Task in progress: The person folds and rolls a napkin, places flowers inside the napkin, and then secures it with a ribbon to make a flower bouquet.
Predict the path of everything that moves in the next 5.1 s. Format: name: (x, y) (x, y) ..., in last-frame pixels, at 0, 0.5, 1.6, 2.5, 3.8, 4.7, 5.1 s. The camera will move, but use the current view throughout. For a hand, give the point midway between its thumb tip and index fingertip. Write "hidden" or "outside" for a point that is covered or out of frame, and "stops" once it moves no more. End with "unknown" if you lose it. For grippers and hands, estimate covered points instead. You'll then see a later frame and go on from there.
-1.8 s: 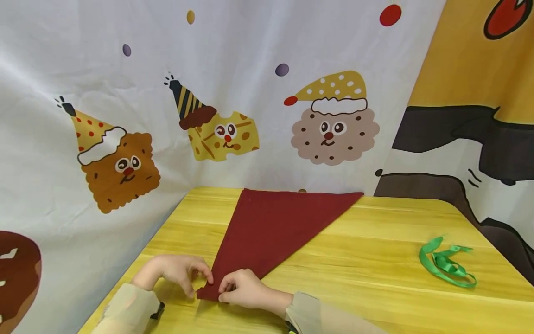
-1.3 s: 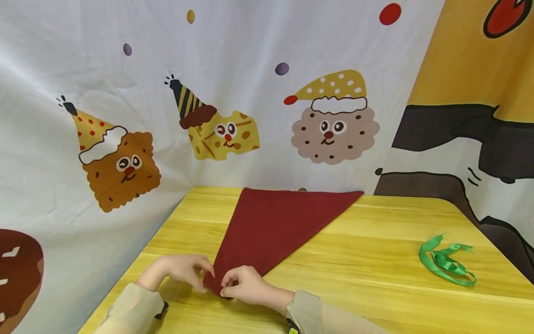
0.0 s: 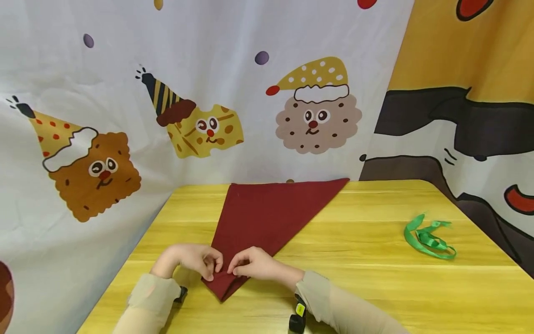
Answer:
left hand: (214, 278) (212, 282) (213, 285) (212, 284) (220, 269) (238, 252) (244, 251)
right hand: (232, 274) (233, 284) (238, 282) (240, 282) (235, 284) (237, 262) (245, 261)

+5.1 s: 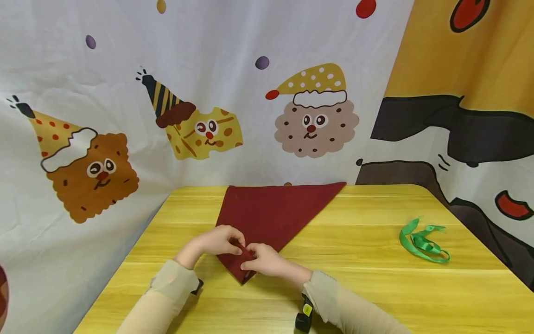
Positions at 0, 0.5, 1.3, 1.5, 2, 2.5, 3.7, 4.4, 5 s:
left hand: (243, 253) (247, 256) (242, 260) (241, 265) (242, 269) (239, 270) (241, 270) (243, 265) (242, 265)
right hand: (243, 263) (250, 256) (249, 274) (247, 275) (247, 277) (248, 276) (246, 280) (250, 269) (250, 270)

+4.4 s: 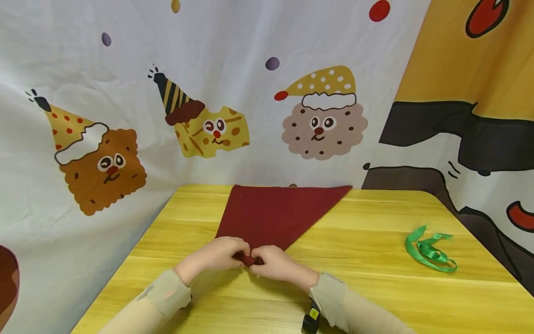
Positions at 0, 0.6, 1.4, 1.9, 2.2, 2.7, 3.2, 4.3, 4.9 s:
left hand: (246, 265) (246, 265) (249, 253) (262, 243) (267, 242) (273, 243) (276, 242) (268, 248) (266, 250)
right hand: (253, 269) (253, 269) (259, 262) (267, 250) (272, 252) (280, 243) (270, 258) stops

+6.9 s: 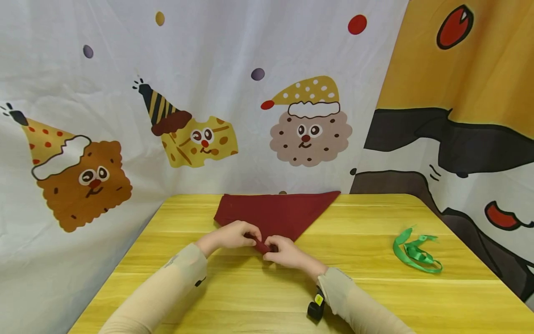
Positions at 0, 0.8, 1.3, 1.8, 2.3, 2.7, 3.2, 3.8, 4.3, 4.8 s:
dark red cloth napkin: (269, 214) (276, 213) stops
left hand: (260, 245) (271, 231) (270, 234) (275, 239) (280, 242) (282, 244) (281, 244) (273, 235) (269, 239) (266, 243)
right hand: (266, 256) (277, 244) (280, 240) (283, 240) (287, 240) (290, 236) (278, 242) (277, 246) stops

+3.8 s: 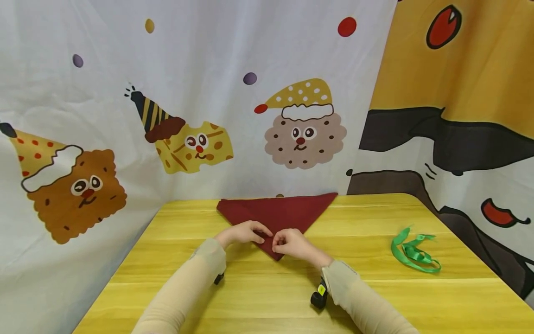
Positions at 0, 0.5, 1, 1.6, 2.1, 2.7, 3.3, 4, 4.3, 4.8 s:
right hand: (274, 250) (275, 253) (277, 252) (275, 257) (278, 253) (278, 252) (278, 252) (277, 253) (280, 248) (289, 240)

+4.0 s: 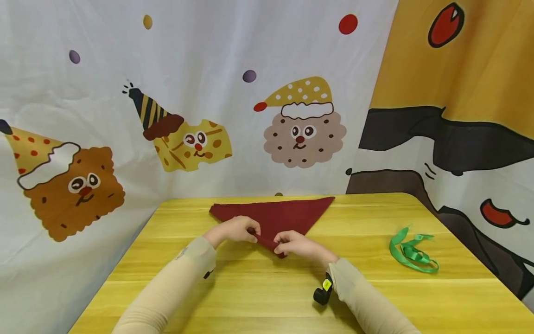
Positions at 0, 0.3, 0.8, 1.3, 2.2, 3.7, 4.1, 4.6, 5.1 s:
dark red cloth napkin: (274, 220) (275, 219) (279, 217) (282, 216) (284, 217) (284, 216) (284, 216) (284, 218) (281, 223)
left hand: (258, 240) (261, 237) (269, 228) (278, 222) (285, 231) (284, 231) (284, 232) (282, 234) (275, 240)
right hand: (275, 252) (279, 247) (288, 239) (294, 233) (298, 233) (290, 245) (289, 244) (288, 247) (285, 255)

